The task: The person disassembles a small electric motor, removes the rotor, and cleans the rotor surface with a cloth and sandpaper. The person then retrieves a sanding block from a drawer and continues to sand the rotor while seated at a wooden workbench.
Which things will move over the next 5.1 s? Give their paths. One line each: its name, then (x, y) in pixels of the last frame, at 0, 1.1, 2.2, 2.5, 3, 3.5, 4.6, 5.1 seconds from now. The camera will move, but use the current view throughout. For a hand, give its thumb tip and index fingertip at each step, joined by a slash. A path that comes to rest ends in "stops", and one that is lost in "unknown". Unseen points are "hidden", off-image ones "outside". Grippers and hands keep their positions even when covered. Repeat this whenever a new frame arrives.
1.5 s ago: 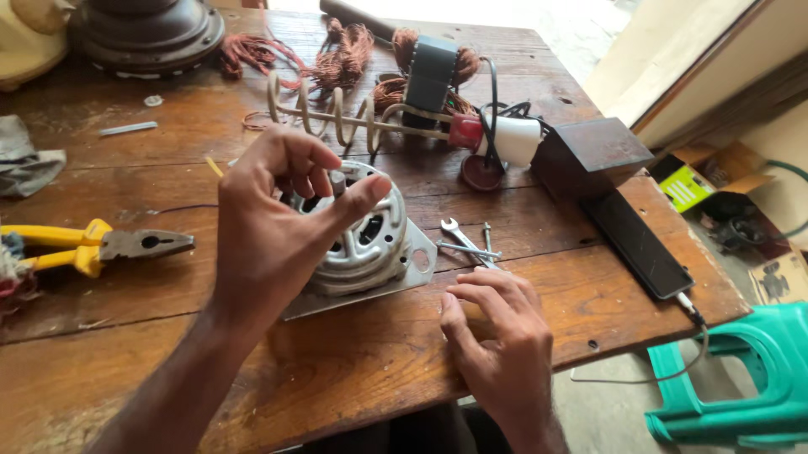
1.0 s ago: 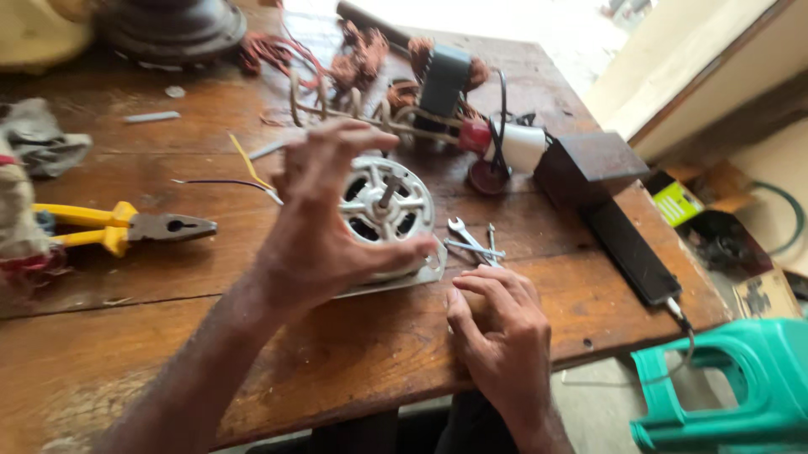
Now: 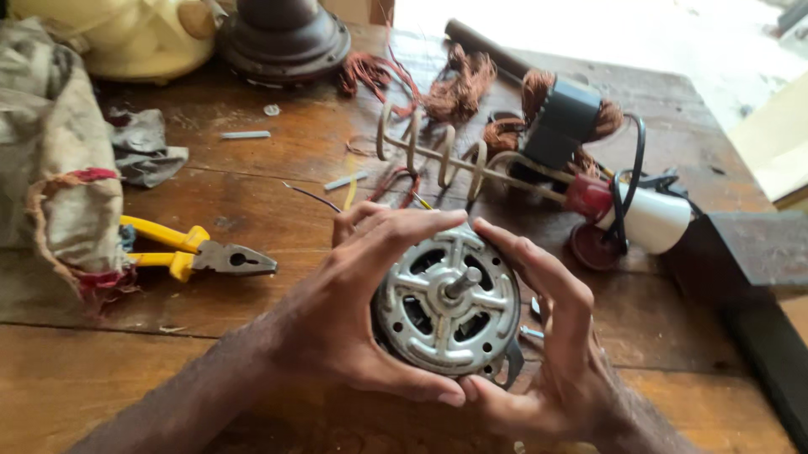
silver motor end cover: (448, 300) (453, 298) (276, 128) (276, 142) (294, 139) (266, 159) (266, 177) (266, 177)
left hand: (443, 402)/(456, 216) (461, 408)/(442, 222) (181, 88)/(300, 111) (201, 96)/(297, 123) (279, 134)/(242, 121) (318, 181)/(222, 109) (464, 302)/(470, 284) (480, 325)/(446, 281)
right hand: (459, 378)/(526, 242) (532, 384)/(605, 261) (527, 311)/(564, 242) (518, 304)/(554, 242) (525, 290)/(553, 243) (519, 294)/(548, 236) (501, 306)/(526, 252) (508, 312)/(517, 253)

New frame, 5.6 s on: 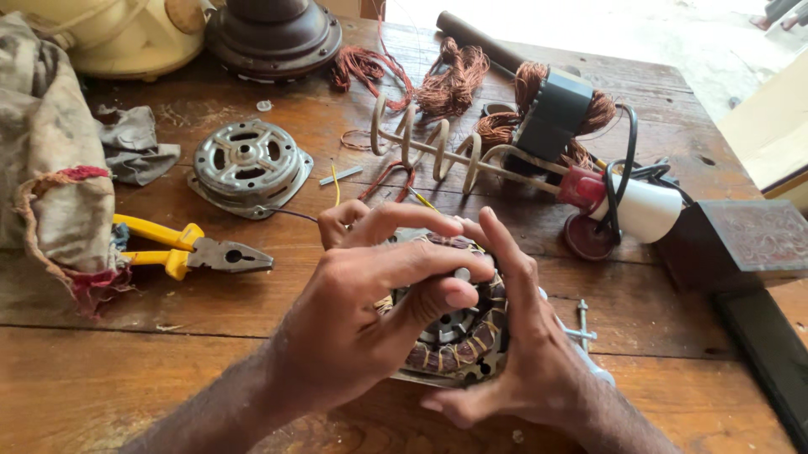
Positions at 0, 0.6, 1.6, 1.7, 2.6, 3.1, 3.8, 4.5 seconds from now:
metal rotor with shaft: (451, 318) (447, 322) outside outside outside (469, 394) (492, 379) (482, 393)
motor stator with copper windings: (457, 338) (464, 341) (487, 286) (467, 277) (390, 203) stops
left hand: (472, 302)/(482, 269) (467, 287)/(474, 276) (453, 383)/(486, 313) (360, 441)/(422, 361) (471, 447)/(453, 409) outside/(429, 364) outside/(508, 366) outside/(496, 385)
right hand: (432, 411)/(500, 214) (429, 390)/(485, 208) (446, 352)/(524, 208) (448, 342)/(520, 208) (477, 260)/(526, 171) (559, 304)/(584, 263) (552, 306)/(594, 264) (512, 327)/(540, 281)

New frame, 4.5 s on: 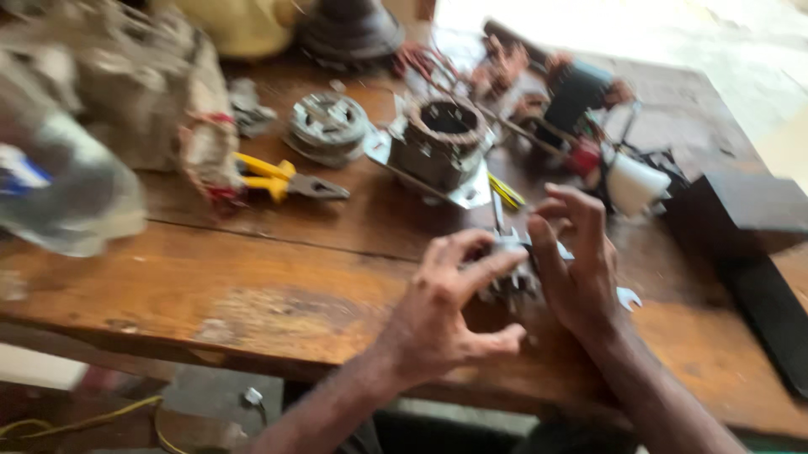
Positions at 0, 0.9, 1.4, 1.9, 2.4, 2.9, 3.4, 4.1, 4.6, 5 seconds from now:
metal rotor with shaft: (510, 265) (511, 277) (511, 277) (511, 277) (511, 277) (511, 277) (511, 277) (534, 295) (541, 301) (546, 308)
large beige cloth with red trim: (139, 95) (139, 95) (83, 66) (146, 86) (201, 104) stops
small grey rag: (250, 107) (250, 107) (250, 107) (250, 107) (255, 106) (405, 76) (715, 383) (579, 343) stops
left hand: (520, 343)/(521, 256) (416, 189)/(387, 164) (162, 1)/outside unknown
right hand: (535, 225)/(558, 190) (564, 211)/(588, 196) (574, 209)/(622, 185) (574, 215)/(629, 189) (585, 211)/(641, 175) (614, 203)/(672, 177) (676, 388)/(669, 345) (535, 334)/(556, 324) (545, 333)/(559, 327) (546, 339)/(563, 334)

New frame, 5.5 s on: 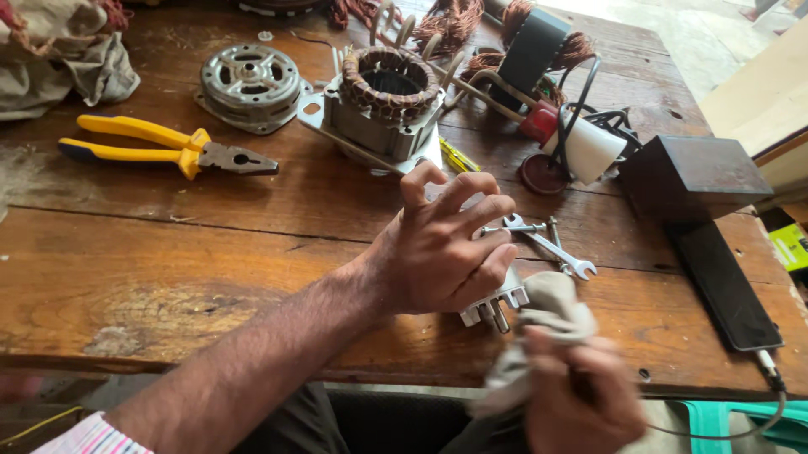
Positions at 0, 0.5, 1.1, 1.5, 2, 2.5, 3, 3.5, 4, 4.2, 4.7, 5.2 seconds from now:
metal rotor with shaft: (492, 295) (486, 284) (476, 265) (477, 264) (461, 270) (466, 269) (472, 272) (481, 274) (475, 286) (480, 284) (483, 287) (472, 278)
small grey rag: (537, 334) (593, 282) (596, 285) (568, 315) (509, 342) (515, 346) (514, 341) (526, 339) (534, 334) (509, 345) (504, 357) (713, 250)
left hand: (508, 258)/(493, 247) (510, 318)/(492, 248) (454, 285)/(460, 238) (472, 284)/(475, 238) (473, 289)/(469, 236) (476, 288)/(469, 234) (474, 292)/(470, 238) (483, 303)/(478, 246) (482, 316)/(480, 255) (481, 314)/(477, 251) (477, 318)/(477, 258) (475, 302)/(469, 245)
right hand: (536, 325)/(550, 335) (613, 266)/(615, 257) (615, 274)/(612, 260) (606, 306)/(577, 296) (498, 301)/(497, 283) (497, 304)/(497, 302) (500, 317)/(500, 296) (512, 326)/(510, 300) (517, 330)/(515, 302) (498, 319)/(498, 289) (496, 322)/(505, 300) (787, 269)/(780, 245)

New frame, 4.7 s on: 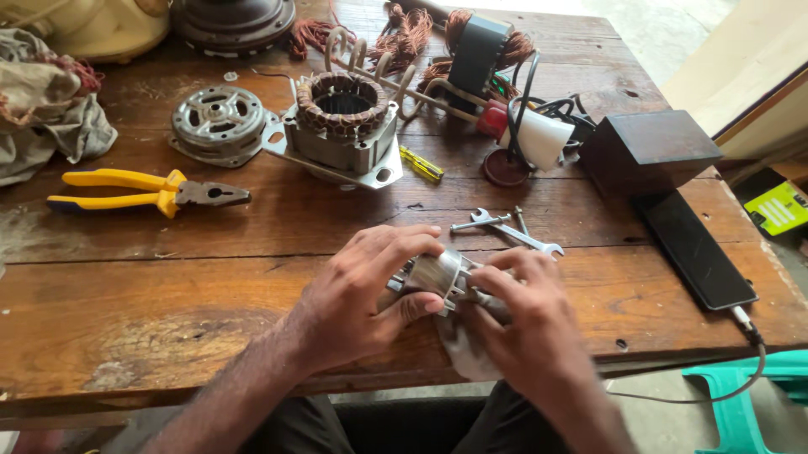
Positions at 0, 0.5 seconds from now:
small grey rag: (472, 338) (644, 212)
right hand: (465, 308)/(471, 286) (710, 221)/(699, 199)

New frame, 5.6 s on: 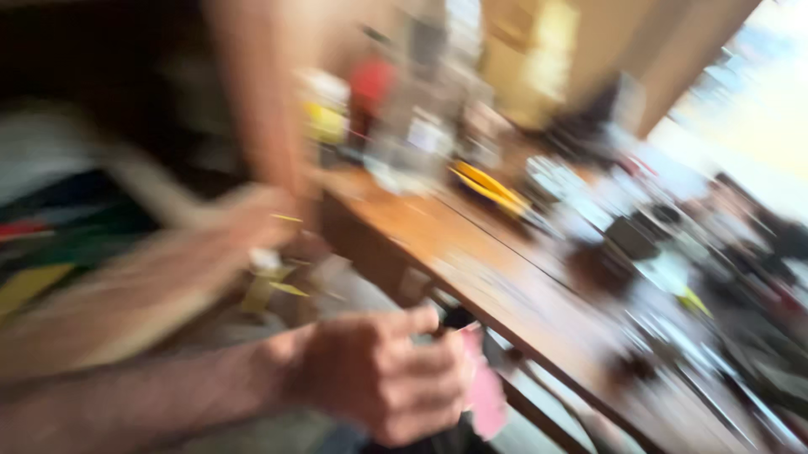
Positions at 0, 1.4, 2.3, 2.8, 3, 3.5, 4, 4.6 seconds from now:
red sandpaper piece: (482, 385) (740, 297) (699, 283) (706, 297) (700, 282) (676, 289) (670, 282) (669, 281)
left hand: (440, 393)/(448, 382) (680, 301)/(683, 280) (696, 276)/(707, 236) (717, 281)/(731, 253) (703, 269)/(711, 236) (715, 293)/(715, 277) (704, 288)/(702, 290) (708, 284)/(709, 289)
right hand: (731, 388)/(735, 386) (770, 317)/(793, 300) (725, 301)/(739, 284) (724, 306)/(734, 282) (725, 306)/(722, 297) (691, 313)/(696, 303) (687, 313)/(695, 308) (690, 316)/(699, 314)

